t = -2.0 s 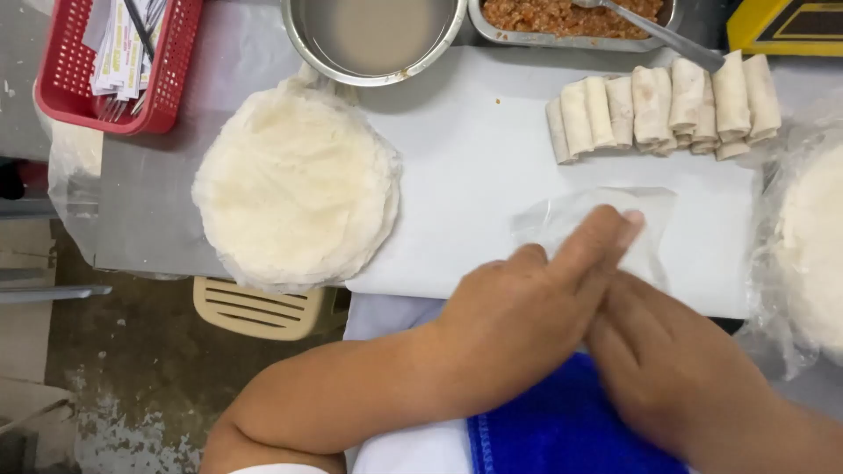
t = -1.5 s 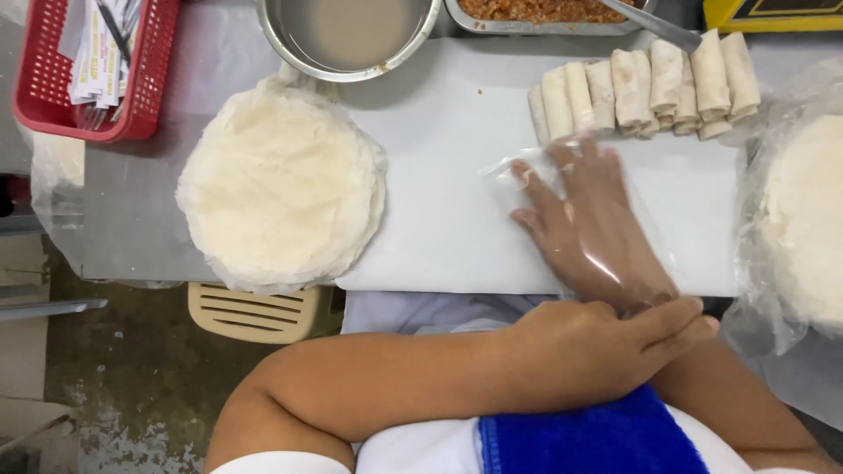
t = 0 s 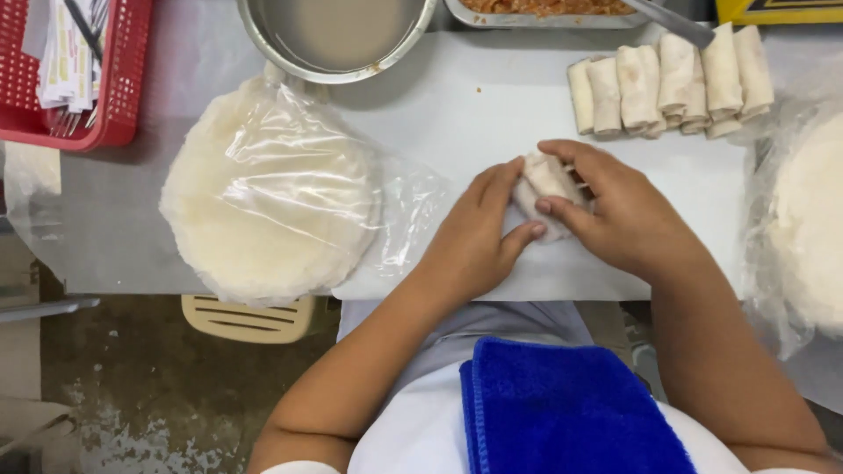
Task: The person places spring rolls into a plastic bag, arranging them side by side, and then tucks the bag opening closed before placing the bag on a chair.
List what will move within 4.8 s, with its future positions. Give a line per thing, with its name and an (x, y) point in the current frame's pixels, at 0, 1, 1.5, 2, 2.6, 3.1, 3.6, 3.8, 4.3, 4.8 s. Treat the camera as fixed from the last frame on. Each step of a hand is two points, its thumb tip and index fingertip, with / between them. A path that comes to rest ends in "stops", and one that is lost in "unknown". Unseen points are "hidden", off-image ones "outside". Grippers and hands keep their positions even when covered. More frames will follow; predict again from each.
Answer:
bunch of spring rolls: (547, 195) (610, 199) (569, 216) (559, 228) (563, 231) (570, 227) (584, 230) (584, 225) (598, 225) (596, 214)
left hand: (539, 224)/(520, 160) (541, 209)/(545, 192) (548, 204)/(539, 192) (534, 205)/(528, 196) (546, 212)/(550, 186) (552, 206)/(565, 175) (590, 248)/(576, 194) (587, 253)/(576, 180) (605, 248)/(591, 183) (610, 237)/(589, 174)
right hand: (544, 200)/(546, 141) (640, 229)/(631, 199) (573, 218)/(584, 194) (564, 236)/(567, 215) (669, 198)/(711, 172) (580, 226)/(582, 213) (623, 223)/(632, 217) (611, 218)/(616, 200) (631, 191)/(628, 162) (664, 195)/(665, 167)

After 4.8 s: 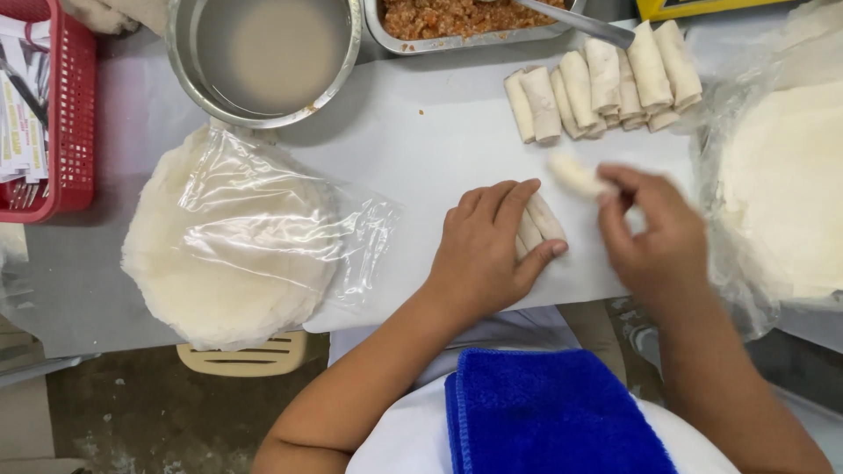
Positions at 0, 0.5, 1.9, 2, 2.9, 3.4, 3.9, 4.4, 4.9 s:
bunch of spring rolls: (537, 226) (558, 220) (528, 232) (528, 232) (540, 223) (551, 221) (566, 214) (580, 203) (568, 223)
single spring roll: hidden hidden (528, 169) (523, 173) (522, 125) stops
left hand: (560, 245)/(534, 184) (556, 231)/(553, 193) (515, 167)/(514, 148) (526, 181)/(528, 161) (527, 265)/(502, 204) (539, 265)/(514, 197) (563, 255)/(537, 190) (603, 230)/(577, 175) (574, 176)/(581, 177)
right hand: (608, 196)/(604, 169) (580, 232)/(567, 212) (576, 136)/(567, 105) (549, 198)/(535, 159) (533, 262)/(549, 222) (557, 264)/(559, 255) (608, 228)/(617, 212) (617, 225)/(614, 187) (620, 209)/(637, 174)

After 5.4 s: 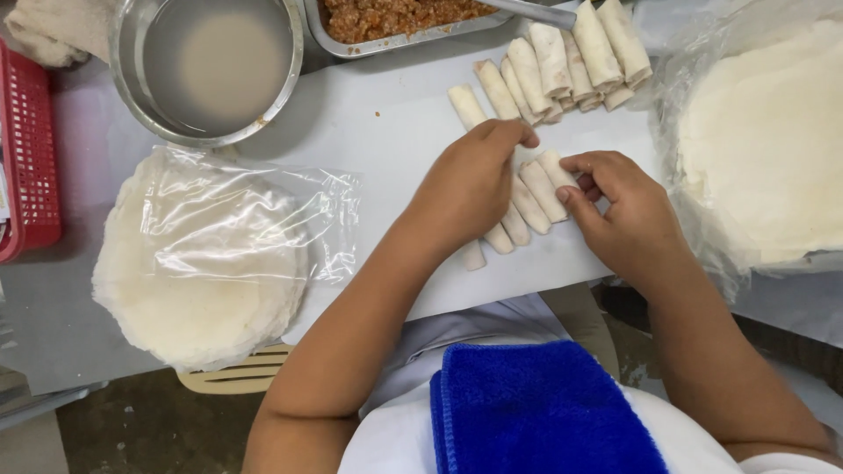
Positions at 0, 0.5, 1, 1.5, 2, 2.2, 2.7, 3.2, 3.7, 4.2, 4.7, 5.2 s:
clear plastic bag: (250, 217) (250, 217) (250, 217) (250, 217) (250, 217) (250, 217) (250, 217) (250, 217) (246, 223) (271, 216) (358, 195) (373, 199)
bunch of spring rolls: (524, 204) (504, 205) (507, 202) (511, 207) (509, 207) (510, 207) (506, 209) (496, 214) (496, 230) (477, 226) (504, 243) (498, 248)
left hand: (499, 159)/(531, 148) (479, 241)/(462, 213) (443, 237)/(443, 231) (470, 203)/(473, 201) (449, 238)/(451, 220) (460, 256)/(460, 208) (549, 271)/(499, 171) (458, 201)/(457, 145) (364, 261)/(344, 233) (347, 259)/(361, 240) (430, 253)/(442, 234) (410, 253)/(427, 251)
right hand: (564, 192)/(564, 165) (546, 173)/(536, 157) (507, 254)/(512, 234) (505, 285)/(506, 279) (502, 268)/(502, 262) (514, 274)/(514, 253) (547, 154)/(525, 127) (497, 247)/(504, 156) (487, 270)/(498, 201) (457, 287)/(453, 193) (488, 299)/(486, 225) (509, 317)/(464, 237)

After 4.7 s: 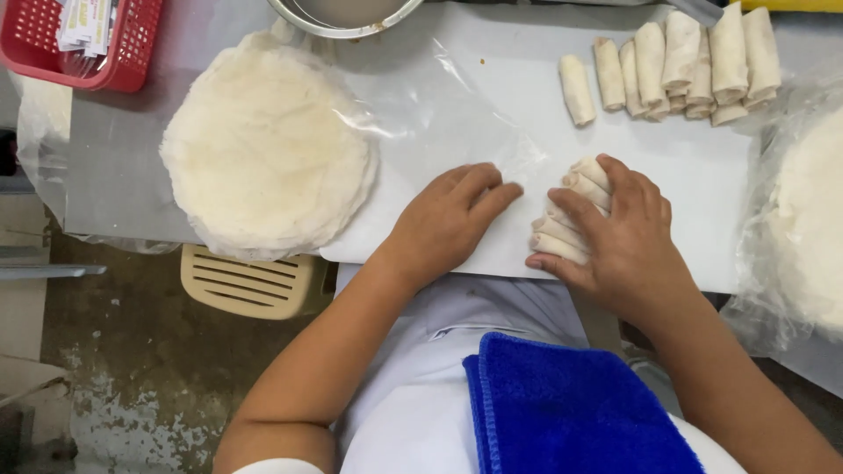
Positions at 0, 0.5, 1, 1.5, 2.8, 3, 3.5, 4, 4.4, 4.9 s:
clear plastic bag: (441, 125) (452, 136) (447, 115) (437, 116) (443, 106) (454, 108) (460, 97) (448, 99) (450, 107) (433, 104)
bunch of spring rolls: (572, 213) (563, 218) (522, 225) (519, 196) (504, 187) (503, 180) (494, 174) (495, 173) (496, 173) (486, 174)
left hand: (494, 203)/(514, 185) (472, 198)/(493, 198) (492, 187)/(504, 155) (444, 201)/(466, 173) (457, 212)/(454, 195) (457, 206)/(456, 189) (456, 202)/(447, 183) (449, 203)/(443, 192) (451, 202)/(447, 190) (425, 203)/(444, 179)
right hand: (533, 268)/(555, 195) (545, 293)/(527, 201) (508, 293)/(491, 237) (488, 240)/(541, 181) (486, 226)/(486, 171) (475, 247)/(470, 183) (463, 197)/(478, 148) (460, 192)/(459, 136) (482, 219)/(527, 166) (543, 189)/(545, 179)

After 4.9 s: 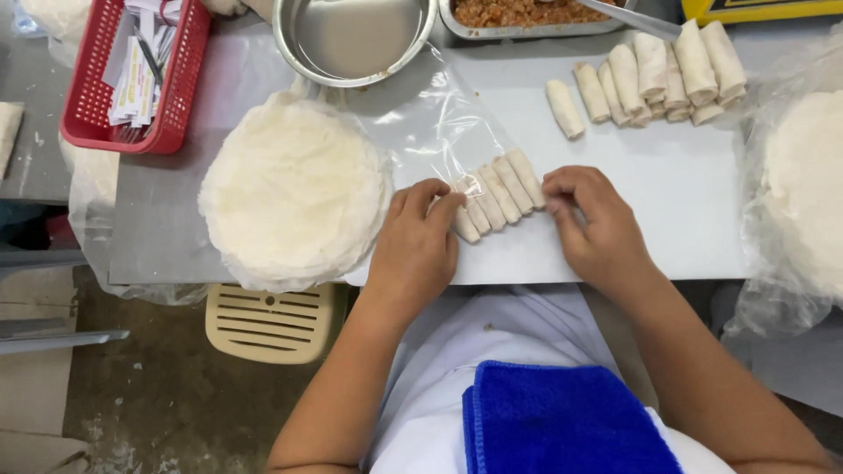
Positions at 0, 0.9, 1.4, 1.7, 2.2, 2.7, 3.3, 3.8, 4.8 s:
clear plastic bag: (441, 138) (444, 132) (455, 132) (457, 126) (452, 121) (484, 148) (473, 141) (460, 141) (447, 145)
bunch of spring rolls: (495, 194) (512, 186) (519, 208) (523, 206) (520, 199) (505, 201) (492, 207) (489, 192) (490, 201)
left hand: (442, 225)/(457, 202) (544, 214)/(507, 160) (512, 183)/(518, 174) (519, 173)/(517, 179) (531, 230)/(524, 178) (469, 209)/(474, 200) (457, 228)/(448, 212) (452, 226)/(451, 223) (433, 168)/(396, 137)
right hand: (548, 201)/(549, 192) (540, 182)/(529, 147) (530, 184)/(530, 175) (531, 180)/(527, 174) (529, 176)/(528, 173) (561, 198)/(558, 191) (481, 257)/(481, 192) (478, 223)/(501, 166) (531, 196)/(530, 171)

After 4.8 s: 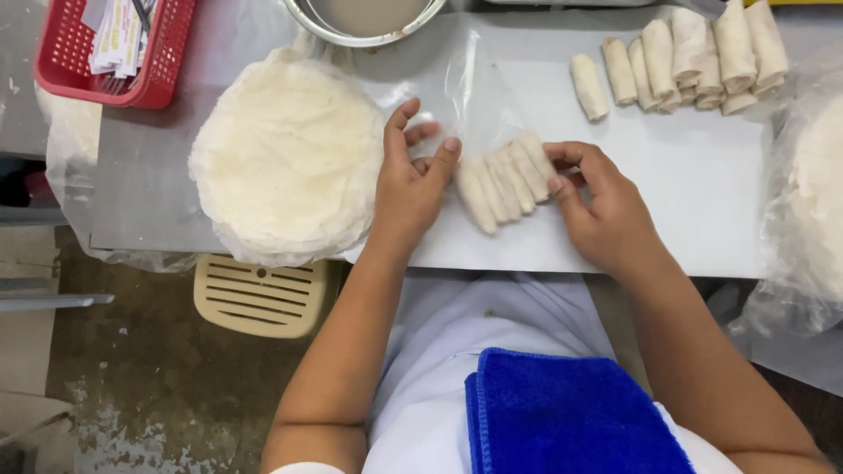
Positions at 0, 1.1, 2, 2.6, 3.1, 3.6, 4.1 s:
clear plastic bag: (464, 118) (448, 169) (458, 170) (441, 182) (447, 185) (484, 177) (466, 171)
bunch of spring rolls: (504, 182) (514, 176) (523, 181) (509, 195) (511, 184) (580, 178) (640, 178)
left hand: (447, 142)/(408, 106) (466, 186)/(478, 144) (499, 144)/(493, 138) (481, 173)/(489, 148) (516, 241)/(486, 177) (508, 262)/(461, 182) (537, 238)/(517, 171)
right hand: (549, 179)/(550, 152) (532, 236)/(542, 126) (532, 165)/(552, 143) (527, 168)/(538, 143) (519, 169)/(544, 129) (602, 130)/(609, 127) (696, 116)/(697, 111)

